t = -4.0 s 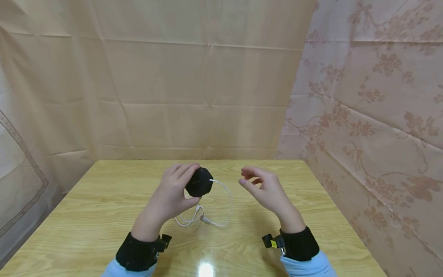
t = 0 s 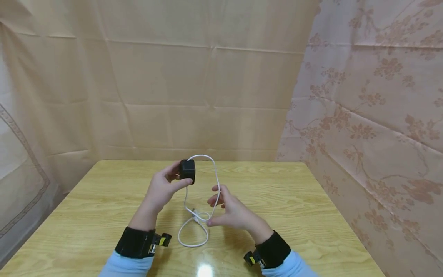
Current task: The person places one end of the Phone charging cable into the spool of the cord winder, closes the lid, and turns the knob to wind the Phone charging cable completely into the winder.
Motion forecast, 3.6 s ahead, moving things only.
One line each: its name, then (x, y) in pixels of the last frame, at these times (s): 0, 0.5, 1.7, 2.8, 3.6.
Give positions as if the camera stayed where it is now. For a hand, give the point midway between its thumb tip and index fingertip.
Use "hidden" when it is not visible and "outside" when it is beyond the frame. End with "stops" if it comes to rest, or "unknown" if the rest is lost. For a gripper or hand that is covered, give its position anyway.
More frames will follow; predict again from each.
black hexagonal cord winder: (187, 171) (187, 171) (196, 182) (176, 172) (163, 170)
white phone charging cable: (215, 169) (216, 173) (215, 193) (219, 185) (220, 185)
left hand: (189, 170) (188, 170) (198, 182) (177, 172) (164, 169)
right hand: (210, 206) (208, 204) (221, 191) (250, 186) (262, 189)

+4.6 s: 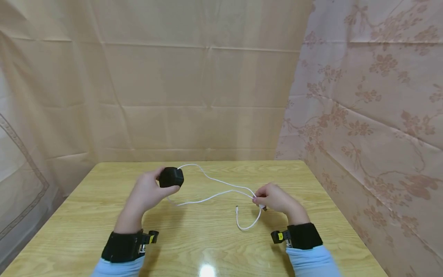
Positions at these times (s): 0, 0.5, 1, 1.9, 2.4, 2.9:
black hexagonal cord winder: (171, 178) (177, 184) (181, 187) (188, 181) (196, 185) (205, 190)
left hand: (175, 178) (180, 184) (184, 187) (191, 180) (200, 184) (210, 191)
right hand: (255, 202) (246, 218) (245, 216) (254, 172) (246, 173) (232, 183)

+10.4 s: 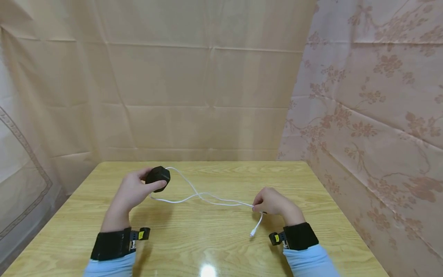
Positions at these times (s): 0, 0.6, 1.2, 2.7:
black hexagonal cord winder: (158, 178) (168, 181) (181, 178) (210, 196)
white phone charging cable: (205, 195) (206, 196) (209, 200) (222, 211)
left hand: (162, 175) (171, 178) (186, 178) (214, 196)
right hand: (255, 210) (249, 218) (247, 182) (226, 196)

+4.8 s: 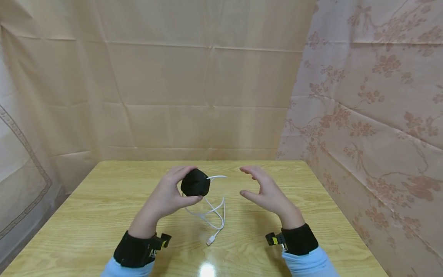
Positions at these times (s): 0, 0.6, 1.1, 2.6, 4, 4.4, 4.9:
black hexagonal cord winder: (195, 183) (189, 185) (189, 188) (176, 178) (147, 169) (145, 169) (144, 172)
white phone charging cable: (215, 209) (211, 206) (210, 205) (216, 184) (215, 183) (214, 183) (217, 190)
left hand: (201, 183) (196, 185) (196, 188) (181, 177) (148, 165) (146, 166) (146, 168)
right hand: (241, 180) (225, 192) (215, 197) (234, 188) (272, 182) (275, 181) (275, 191)

